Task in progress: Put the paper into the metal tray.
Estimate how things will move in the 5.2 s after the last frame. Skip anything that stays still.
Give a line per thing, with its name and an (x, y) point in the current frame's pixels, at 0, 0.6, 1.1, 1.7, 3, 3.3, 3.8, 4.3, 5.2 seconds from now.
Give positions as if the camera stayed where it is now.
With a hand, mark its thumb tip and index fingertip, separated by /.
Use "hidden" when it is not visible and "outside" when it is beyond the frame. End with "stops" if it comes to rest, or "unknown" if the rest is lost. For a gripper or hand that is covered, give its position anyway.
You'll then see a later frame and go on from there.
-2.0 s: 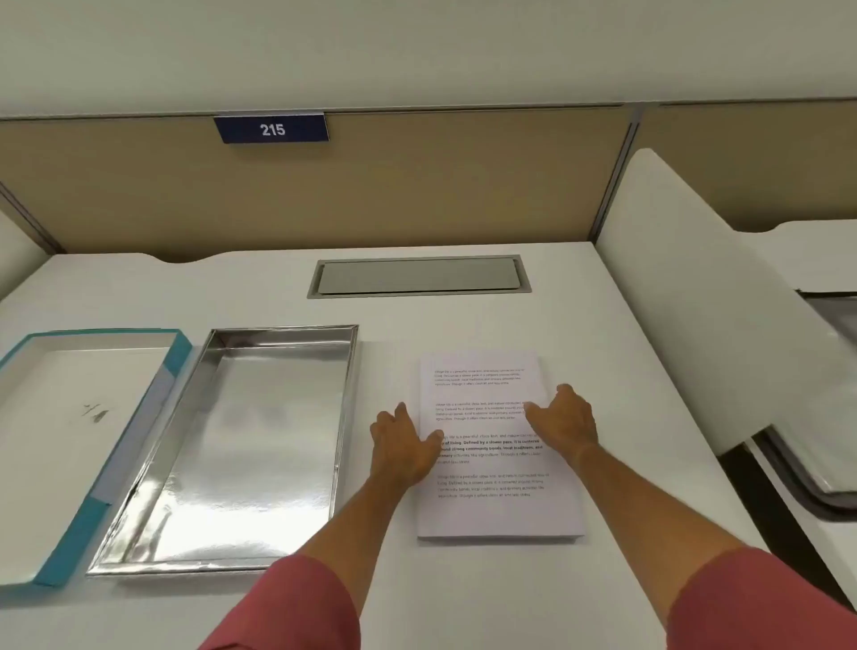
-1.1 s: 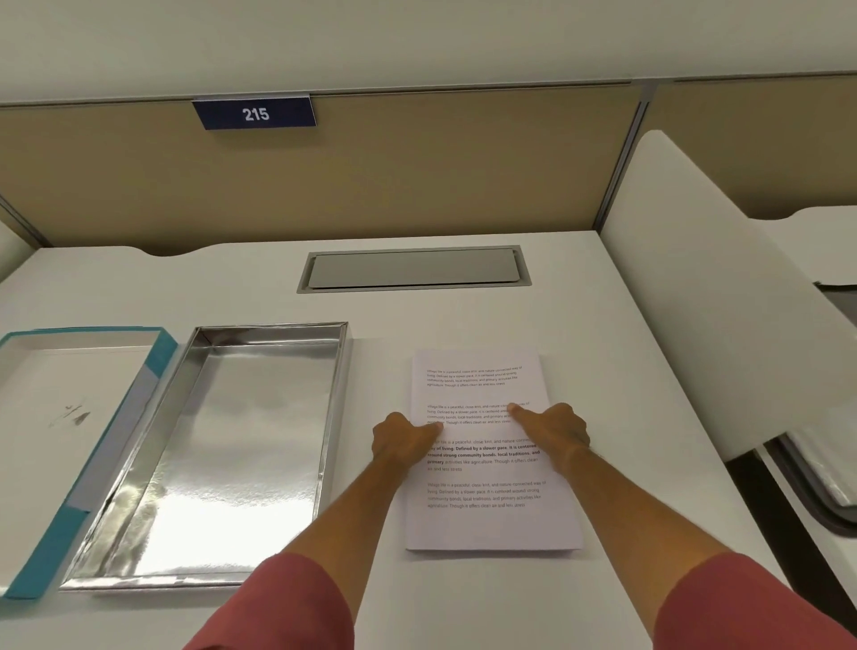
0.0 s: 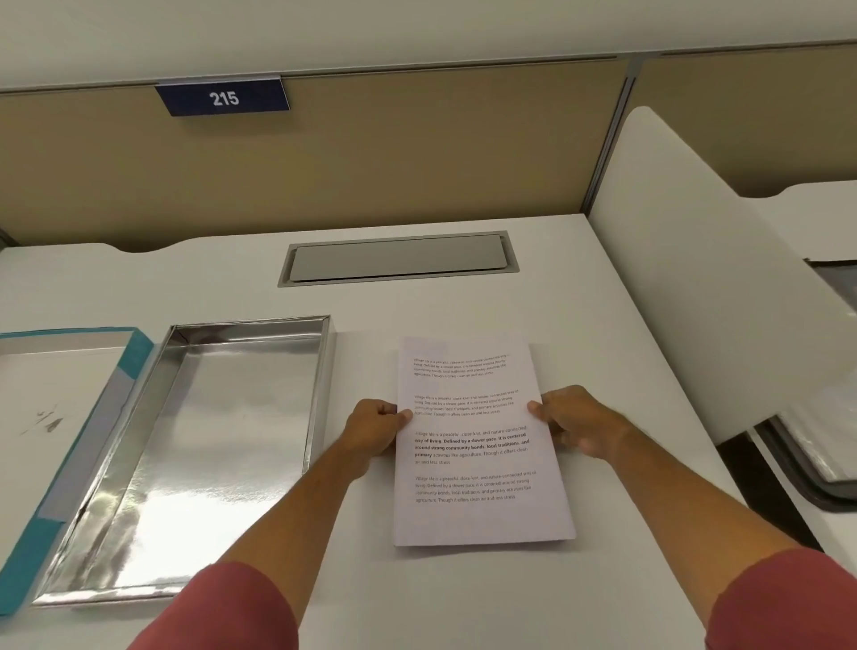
stack of printed white paper: (473, 436) (470, 339) (472, 351) (465, 349) (202, 439) (214, 442) (220, 446) (213, 447) (202, 448)
left hand: (408, 414)/(407, 421) (391, 351)/(382, 342) (393, 357)/(391, 340) (382, 349)/(379, 336) (143, 410)/(134, 419) (162, 416)/(142, 422) (164, 421)/(164, 412) (163, 428)/(164, 425) (157, 433)/(158, 442)
right hand: (529, 409)/(527, 415) (545, 340)/(544, 328) (541, 352)/(537, 328) (536, 344)/(531, 328) (261, 415)/(263, 412) (263, 417)/(273, 415) (280, 421)/(278, 416) (261, 422)/(268, 420) (267, 430)/(255, 441)

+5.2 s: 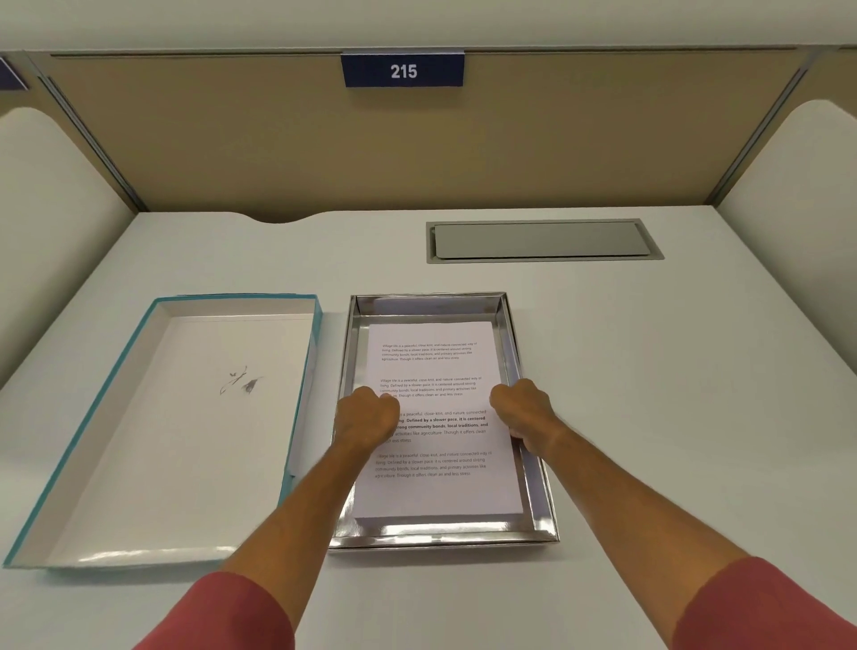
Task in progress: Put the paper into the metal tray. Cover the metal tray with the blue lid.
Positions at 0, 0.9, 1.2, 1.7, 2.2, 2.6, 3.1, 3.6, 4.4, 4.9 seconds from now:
left hand: (386, 395)/(385, 404) (400, 523)/(377, 424) (399, 516)/(376, 423) (402, 516)/(375, 421) (413, 409)/(384, 404) (409, 406)/(383, 405) (398, 355)/(385, 360) (390, 356)/(386, 365) (366, 312)/(374, 341) (360, 309)/(366, 343)
right hand: (500, 397)/(497, 406) (483, 524)/(476, 421) (483, 518)/(479, 418) (480, 519)/(482, 415) (469, 415)/(482, 413) (475, 415)/(486, 420) (465, 332)/(471, 322) (467, 332)/(474, 331) (497, 298)/(484, 342) (496, 299)/(482, 342)

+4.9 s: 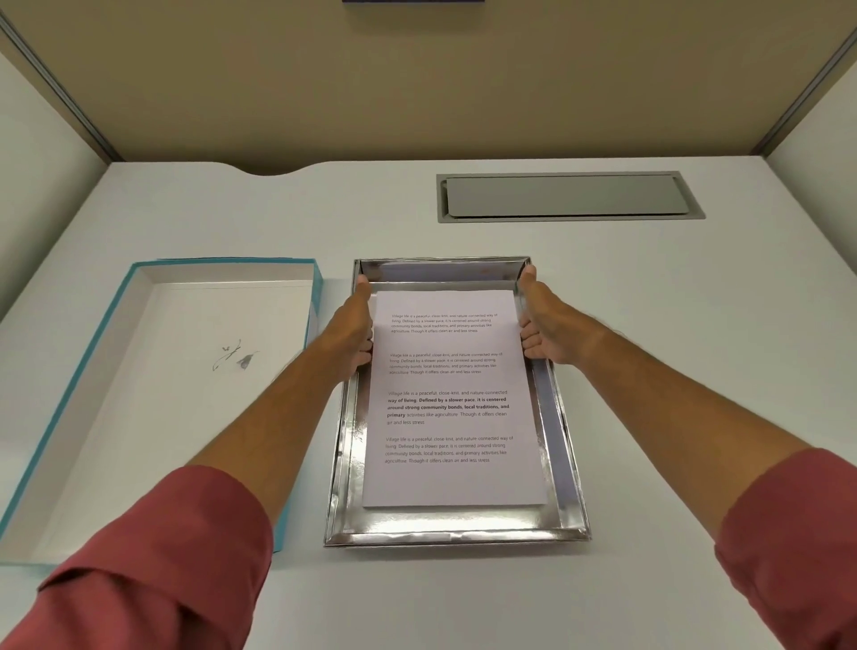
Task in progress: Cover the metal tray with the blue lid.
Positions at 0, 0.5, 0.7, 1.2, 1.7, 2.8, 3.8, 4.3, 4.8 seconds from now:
blue box lid with white panel: (174, 394) (174, 394) (174, 394) (174, 394) (180, 401) (221, 248) (443, 325) (477, 341) (466, 345)
left hand: (366, 277)/(373, 314) (399, 342)/(357, 304) (388, 367)/(327, 309) (310, 389)/(260, 339) (295, 392)/(289, 396) outside (320, 310)/(311, 322) (362, 331)/(344, 337) (355, 334)/(337, 340)
right hand: (524, 267)/(504, 315) (446, 342)/(479, 292) (416, 375)/(454, 300) (356, 396)/(397, 318) (332, 396)/(384, 326) (358, 304)/(333, 310) (574, 299)/(569, 319) (596, 310)/(594, 322) (570, 325)/(576, 332)

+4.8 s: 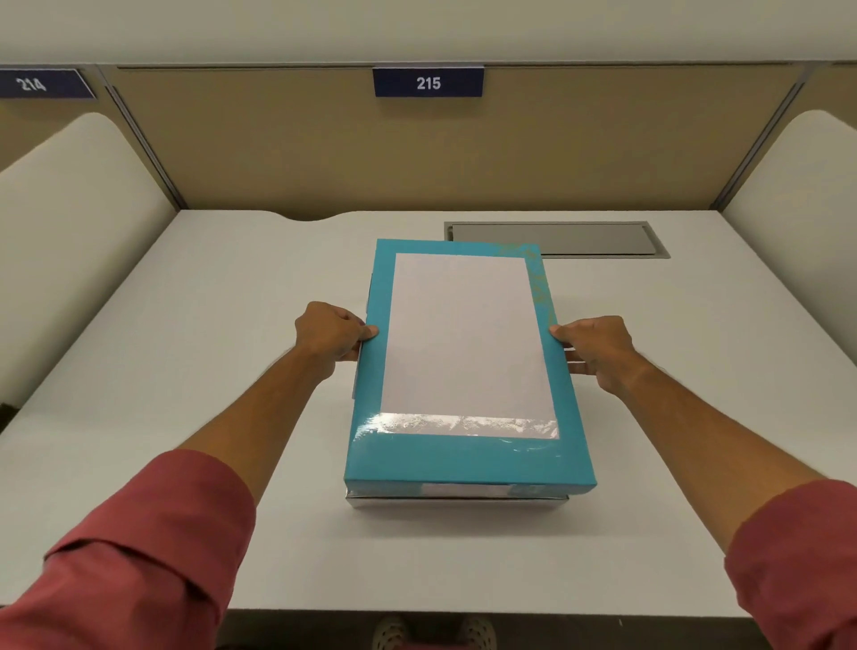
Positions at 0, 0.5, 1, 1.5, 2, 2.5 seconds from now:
blue box lid with white panel: (465, 339) (454, 352) (453, 356) (453, 361) stops
left hand: (378, 326)/(364, 331) (374, 343)/(361, 346) (373, 349)/(360, 351) (371, 353)/(358, 355) (374, 358)/(360, 360) (373, 360)/(359, 361)
right hand: (546, 324)/(553, 333) (535, 334)/(542, 343) (532, 341)/(541, 349) (534, 352)/(541, 353) (532, 361)/(537, 362) (531, 360)/(538, 361)

